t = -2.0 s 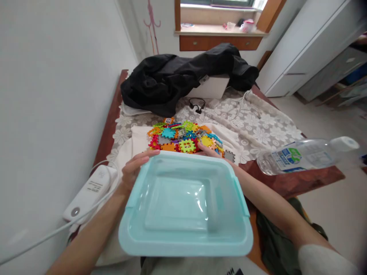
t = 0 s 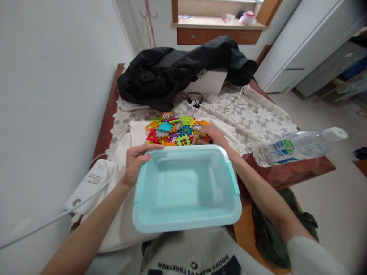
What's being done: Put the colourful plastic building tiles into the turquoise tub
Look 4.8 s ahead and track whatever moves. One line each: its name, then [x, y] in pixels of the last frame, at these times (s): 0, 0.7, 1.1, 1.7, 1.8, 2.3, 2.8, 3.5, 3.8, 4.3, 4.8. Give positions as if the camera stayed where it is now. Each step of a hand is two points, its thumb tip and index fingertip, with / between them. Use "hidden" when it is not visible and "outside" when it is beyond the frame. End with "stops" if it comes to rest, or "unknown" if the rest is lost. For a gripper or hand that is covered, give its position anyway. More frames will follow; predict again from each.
yellow and grey tiles: [202, 136] [198, 119] [189, 191] [189, 191] [189, 191] [189, 191] [189, 191] [189, 191] [189, 191] [189, 191] hidden
grey, green and blue window tiles: hidden hidden hidden [183, 136] [183, 136] [178, 153] [179, 167] [181, 187] stops
blue and grey window tiles: hidden hidden hidden hidden hidden hidden hidden [190, 133] [190, 132] [185, 151] [185, 194]
right hand: [198, 141]/[196, 137] [198, 118]/[198, 111] [175, 149]/[171, 151] [186, 134]/[181, 134] [187, 133]/[182, 133] [186, 150]/[180, 150] [177, 164]/[175, 177] [187, 137]/[184, 130] [188, 138]/[186, 135] [184, 151]/[179, 141] [187, 139]/[181, 134]

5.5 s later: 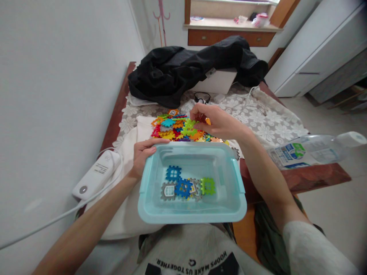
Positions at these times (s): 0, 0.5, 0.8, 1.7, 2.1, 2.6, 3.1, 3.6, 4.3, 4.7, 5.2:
lime green window tiles: [190, 127] [189, 158] [184, 172] stops
lime green and yellow tiles: hidden hidden [191, 123] [195, 126] [195, 126] [193, 121] [186, 179] [178, 180] stops
right hand: [194, 126]/[193, 122] [197, 164]/[193, 146] [188, 131]/[189, 127] [199, 130]/[195, 124] [195, 133]/[193, 125] [189, 125]/[190, 122] [187, 181]/[181, 180] [199, 132]/[195, 121] [203, 128]/[202, 126] [202, 124]/[200, 123] [197, 140]/[195, 133]

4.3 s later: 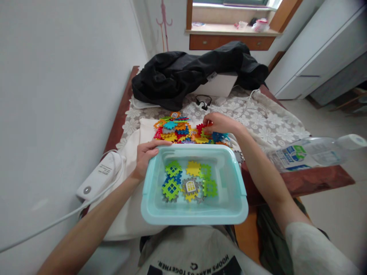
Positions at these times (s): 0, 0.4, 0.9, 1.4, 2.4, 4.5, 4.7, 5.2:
red and orange window tiles: [203, 128] [204, 129] [200, 133] [199, 134] [188, 165] [186, 180] stops
yellow and lime green tiles: hidden hidden hidden hidden hidden hidden [194, 149] [191, 171]
right hand: [205, 130]/[204, 127] [203, 126]/[202, 125] [199, 141]/[197, 134] [198, 142]/[195, 139] [188, 158]/[186, 164] unknown

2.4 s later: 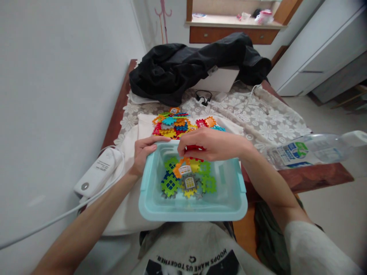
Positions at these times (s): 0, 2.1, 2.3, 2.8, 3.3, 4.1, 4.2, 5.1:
red and orange window tiles: [186, 162] [184, 177] stops
yellow and lime green tiles: hidden hidden [192, 146] [189, 168] [199, 170] stops

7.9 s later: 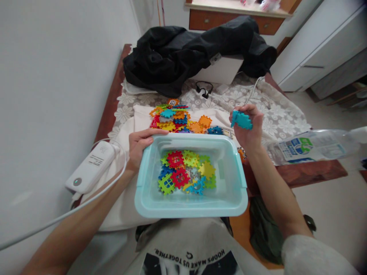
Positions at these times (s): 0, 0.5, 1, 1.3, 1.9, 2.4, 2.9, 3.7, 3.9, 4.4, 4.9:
light blue tiles: [241, 120] [205, 178] stops
dark blue tiles: [215, 131] [215, 131] [215, 131] [216, 130] [216, 129] [215, 131] [220, 126] [221, 126] [222, 125] [219, 126] [218, 118]
right hand: [259, 114]/[241, 113] [252, 167]/[217, 145] [211, 132]/[211, 126] [211, 131]/[212, 129] [211, 129]/[214, 128] [210, 136]/[208, 131] [216, 127]/[216, 123] [218, 127]/[219, 120] [218, 125]/[218, 118] [218, 129]/[214, 121] [224, 117]/[219, 116]

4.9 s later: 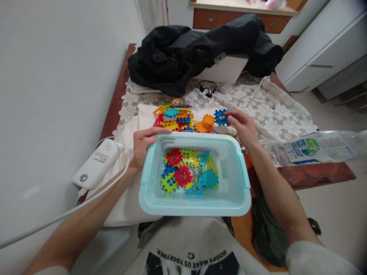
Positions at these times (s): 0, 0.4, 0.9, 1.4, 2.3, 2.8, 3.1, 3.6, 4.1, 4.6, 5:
dark blue tiles: [222, 117] [228, 120] [199, 157] stops
orange and grey window tiles: hidden hidden hidden hidden [218, 130] [230, 119] [237, 131] [204, 168] stops
right hand: [228, 117]/[223, 115] [250, 119]/[222, 114] [223, 126]/[215, 124] [212, 133]/[208, 123] [211, 135]/[207, 128] [233, 119]/[234, 119] [248, 139]/[238, 129] [216, 129]/[211, 119] [212, 135]/[209, 121] stops

